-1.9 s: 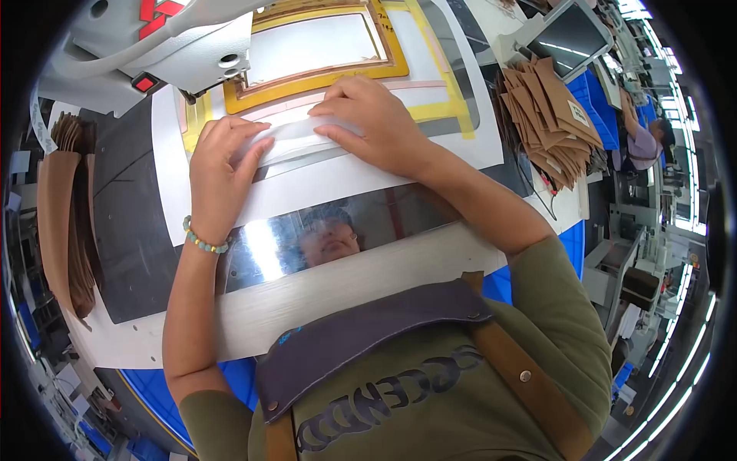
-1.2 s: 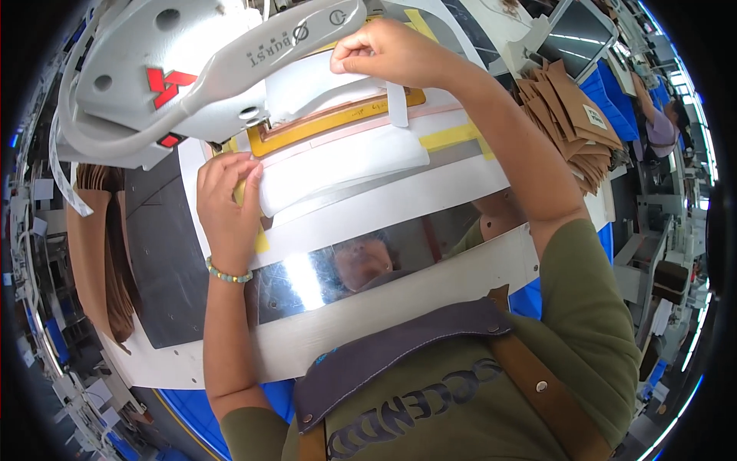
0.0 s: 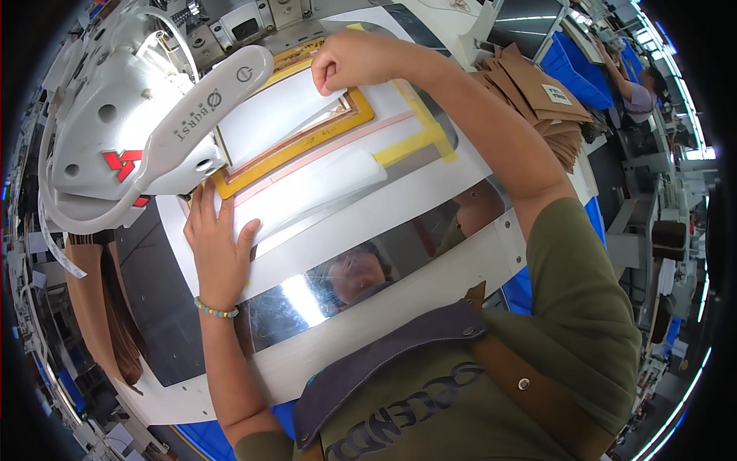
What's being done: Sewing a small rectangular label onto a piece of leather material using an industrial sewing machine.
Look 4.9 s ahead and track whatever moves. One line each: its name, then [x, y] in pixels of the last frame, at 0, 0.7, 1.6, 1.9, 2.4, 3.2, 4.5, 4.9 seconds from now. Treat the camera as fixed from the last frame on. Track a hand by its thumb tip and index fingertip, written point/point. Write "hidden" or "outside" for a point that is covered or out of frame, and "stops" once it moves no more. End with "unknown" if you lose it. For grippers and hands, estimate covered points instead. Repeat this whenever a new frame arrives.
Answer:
thin white backing strip: [309, 121] [296, 132] [258, 153] [262, 141] [304, 121] [294, 125] [294, 125] [305, 119]
large brown panel: [87, 302] [87, 302] [87, 302] [87, 302] [92, 315] [157, 275] [244, 146] [177, 220]
left hand: [257, 219]/[228, 188] [254, 218]/[227, 185] [261, 213]/[233, 185] [257, 212]/[231, 186] [105, 295]/[95, 281] [200, 296]/[194, 276] [185, 243]/[186, 217] [138, 307]/[134, 287]
right hand: [330, 93]/[331, 91] [342, 106]/[339, 110] [261, 136]/[251, 145] [258, 143]/[245, 142] [343, 79]/[326, 81] [272, 236]/[256, 233] [372, 136]/[368, 135] [325, 104]/[323, 97]

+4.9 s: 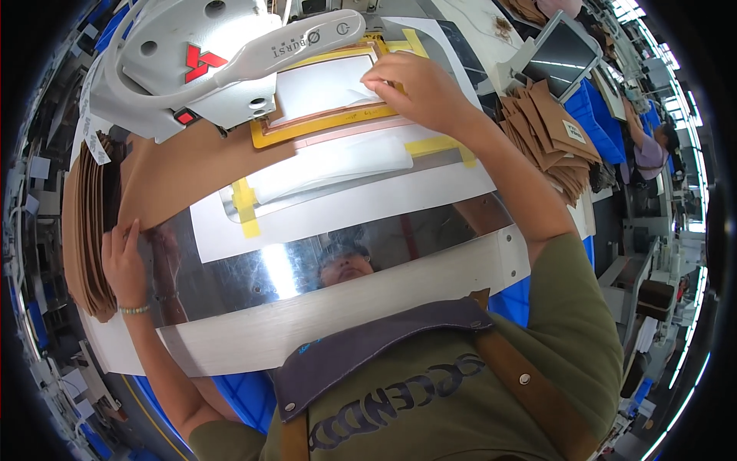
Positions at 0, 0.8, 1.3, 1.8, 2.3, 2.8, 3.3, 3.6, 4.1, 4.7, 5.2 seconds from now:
thin white backing strip: [343, 100] [321, 102] [319, 105] [279, 121] [293, 114] [317, 108] [280, 119] [323, 110] stops
large brown panel: [193, 165] [153, 190] [153, 190] [153, 190] [153, 190] [153, 190] [153, 190] [153, 190] [153, 190] [153, 190] [166, 181]
left hand: [129, 243]/[131, 221] [279, 184]/[259, 144] [284, 187]/[259, 142] [281, 192]/[255, 147] [277, 188]/[255, 138] [275, 179]/[256, 136] [272, 176]/[255, 135] [272, 175]/[254, 137] [272, 172]/[252, 132] [262, 175]/[247, 134] [127, 270]/[122, 247]
right hand: [371, 88]/[370, 83] [354, 87]/[348, 88] [336, 96]/[328, 95] [286, 106]/[276, 107] [270, 81]/[261, 88] [321, 68]/[309, 76] [278, 101]/[270, 107] [360, 83]/[352, 88] [394, 86]/[376, 91] [381, 61]/[371, 62] [265, 184]/[254, 180]

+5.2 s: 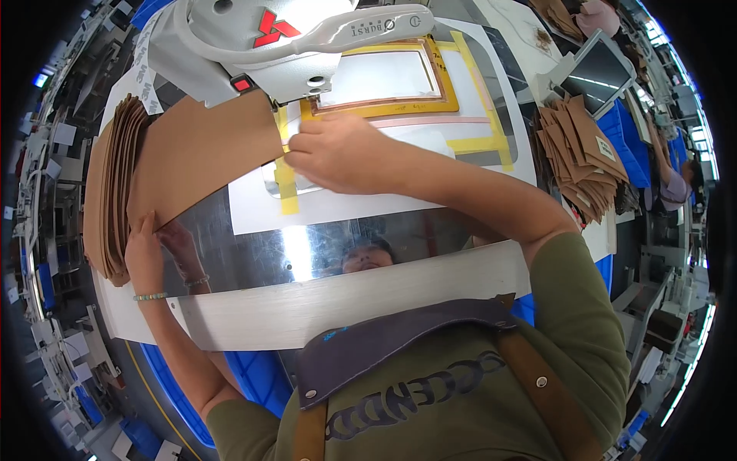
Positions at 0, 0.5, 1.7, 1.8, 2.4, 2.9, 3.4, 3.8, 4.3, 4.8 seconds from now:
large brown panel: [205, 150] [215, 148] [387, 80] [388, 78] [370, 83] [381, 82] [393, 85] [374, 83] [383, 85] [386, 105]
small brown pocket piece with white label: [594, 138] [594, 138] [594, 138] [594, 138] [594, 138] [594, 138] [594, 138] [588, 137] [556, 84] [361, 84]
left hand: [150, 237]/[148, 213] [155, 227]/[154, 217] [276, 162]/[278, 127] [275, 163]/[276, 129] [286, 168]/[279, 130] [275, 168]/[274, 131] [267, 167]/[269, 130] [260, 165]/[265, 129] [263, 154]/[267, 119] [279, 123]/[283, 107]
right hand: [308, 164]/[298, 158] [311, 158]/[313, 158] [470, 146]/[475, 112] [471, 147]/[475, 112] [477, 144]/[475, 113] [476, 143]/[476, 114] [479, 141]/[482, 112] [602, 136]/[603, 131] [559, 69]/[552, 65] [366, 75]/[363, 74]

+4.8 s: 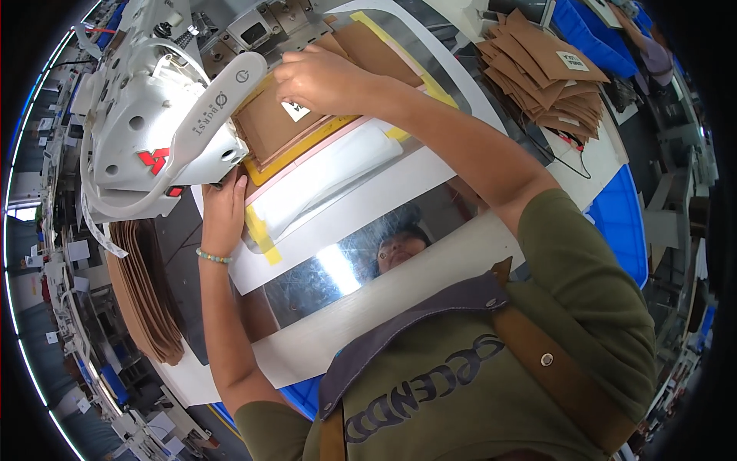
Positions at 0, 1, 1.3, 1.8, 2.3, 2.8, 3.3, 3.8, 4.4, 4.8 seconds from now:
large brown panel: [322, 119] [328, 79] [326, 78] [323, 84] [318, 78] [323, 81] [309, 165] [324, 175] [346, 146] [337, 144]
small brown pocket piece with white label: [290, 113] [303, 96] [302, 94] [302, 95] [298, 92] [306, 93] [297, 164] [310, 177] [336, 148] [333, 148]
left hand: [240, 182]/[237, 164] [216, 161]/[212, 146] [238, 151]/[243, 127] [238, 145]/[241, 125] [229, 145]/[234, 126] [232, 142]/[242, 128] [217, 167]/[213, 155] [235, 208]/[240, 194] [301, 195]/[302, 162] [305, 196]/[304, 159]
right hand: [288, 103]/[286, 103] [281, 147]/[262, 163] [279, 150]/[261, 166] [283, 144]/[261, 162] [283, 145]/[265, 158] [281, 151]/[268, 164] [279, 146]/[265, 149] [295, 164]/[285, 165] [382, 122]/[360, 106] [378, 125]/[362, 111]

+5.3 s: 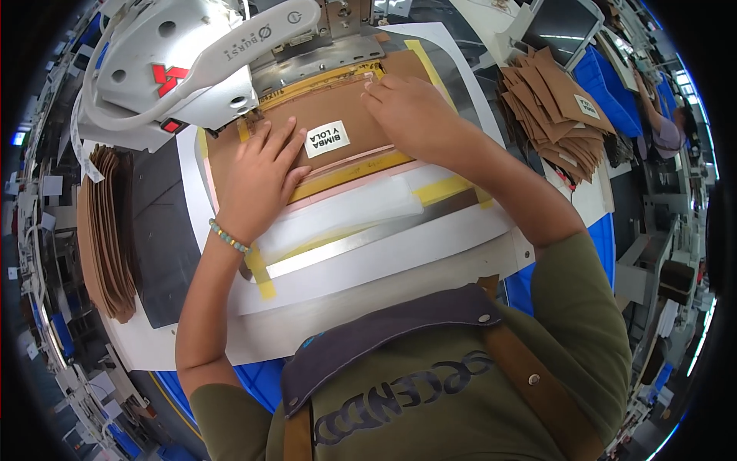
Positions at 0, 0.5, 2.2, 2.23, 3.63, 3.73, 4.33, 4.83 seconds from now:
large brown panel: [328, 124] [323, 126] [233, 164] [233, 165] [217, 141] [216, 136] [225, 127] [229, 128]
small brown pocket piece with white label: [326, 131] [322, 133] [227, 172] [226, 171] [206, 145] [205, 141] [188, 143] [213, 136]
left hand: [302, 167]/[302, 130] [319, 161]/[311, 128] [226, 199]/[228, 171] [229, 201]/[230, 173] [257, 191]/[261, 154] [255, 184]/[260, 149] [251, 149]/[251, 122] [154, 179]/[150, 161]
right hand: [384, 118]/[377, 109] [381, 123]/[366, 108] [320, 139]/[297, 125] [318, 142]/[289, 132] [335, 121]/[311, 116] [335, 121]/[312, 115] [337, 118]/[316, 112] [325, 128]/[312, 123]

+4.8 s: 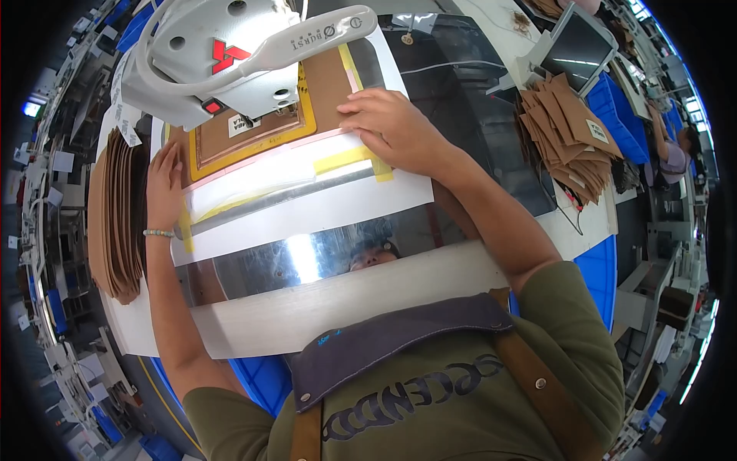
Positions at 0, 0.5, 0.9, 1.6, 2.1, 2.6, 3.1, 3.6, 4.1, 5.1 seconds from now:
large brown panel: [263, 121] [266, 123] [315, 97] [284, 116] [238, 136] [147, 297] [240, 376] [235, 373] [217, 371] [216, 398]
small brown pocket piece with white label: [244, 127] [244, 127] [305, 96] [267, 121] [234, 139] [145, 311] [244, 378] [242, 385] [224, 365] [210, 409]
left hand: [177, 163]/[175, 145] [178, 169]/[171, 153] [222, 147]/[220, 135] [191, 171]/[196, 151] [176, 194]/[176, 185] [138, 375]/[120, 374] [265, 418]/[255, 415] [211, 375]/[201, 374] [226, 372]/[223, 369] [213, 421]/[210, 410]
right hand: [359, 131]/[347, 126] [442, 97]/[430, 90] [356, 168]/[343, 161] [351, 165]/[335, 148] [334, 156]/[333, 143] [338, 144]/[332, 136] [340, 137]/[334, 131] stops

